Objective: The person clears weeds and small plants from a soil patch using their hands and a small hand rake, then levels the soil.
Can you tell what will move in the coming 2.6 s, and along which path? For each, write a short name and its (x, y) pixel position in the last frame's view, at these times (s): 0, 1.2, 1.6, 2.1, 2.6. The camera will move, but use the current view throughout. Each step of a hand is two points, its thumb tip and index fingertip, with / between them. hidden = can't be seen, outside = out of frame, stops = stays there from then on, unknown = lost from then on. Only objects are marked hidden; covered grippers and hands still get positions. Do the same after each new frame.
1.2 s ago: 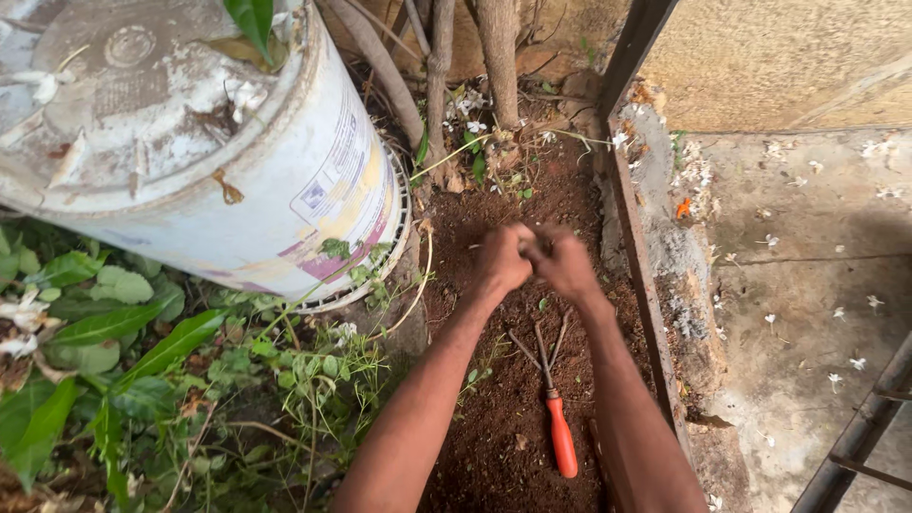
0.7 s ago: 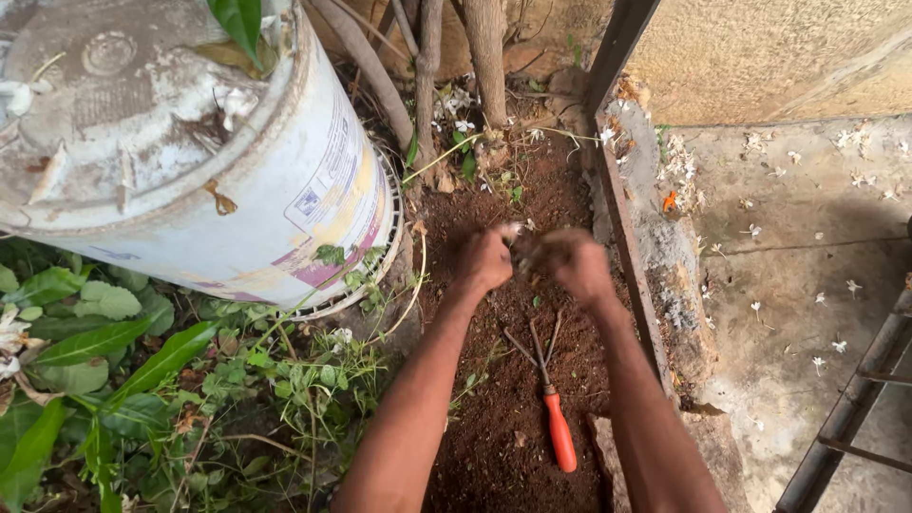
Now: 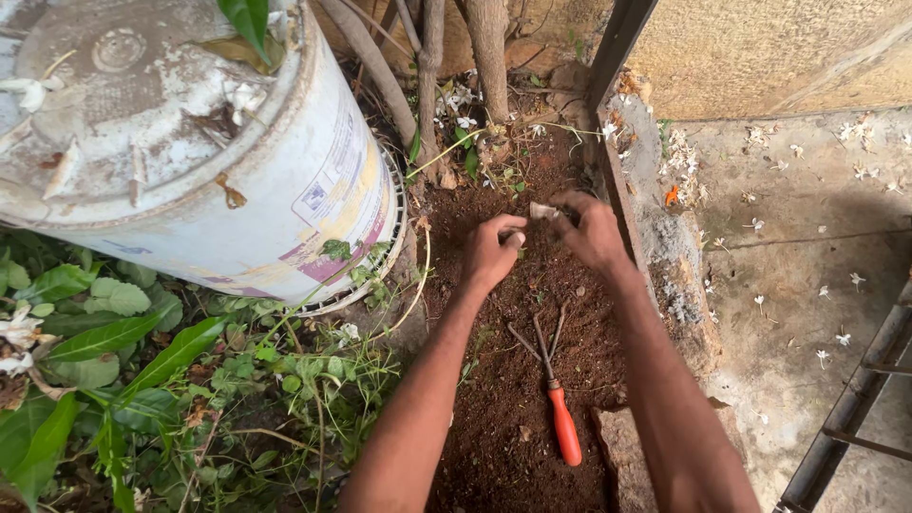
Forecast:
handful of weeds and dry plant debris: (513, 238) (563, 277) (561, 301) (451, 293) outside
left hand: (517, 246)/(521, 232) (545, 252)/(562, 271) (566, 277)/(570, 276) (466, 287)/(476, 286) outside
right hand: (557, 230)/(544, 223) (583, 269)/(570, 276) (614, 255)/(559, 274) (439, 341)/(448, 283) outside

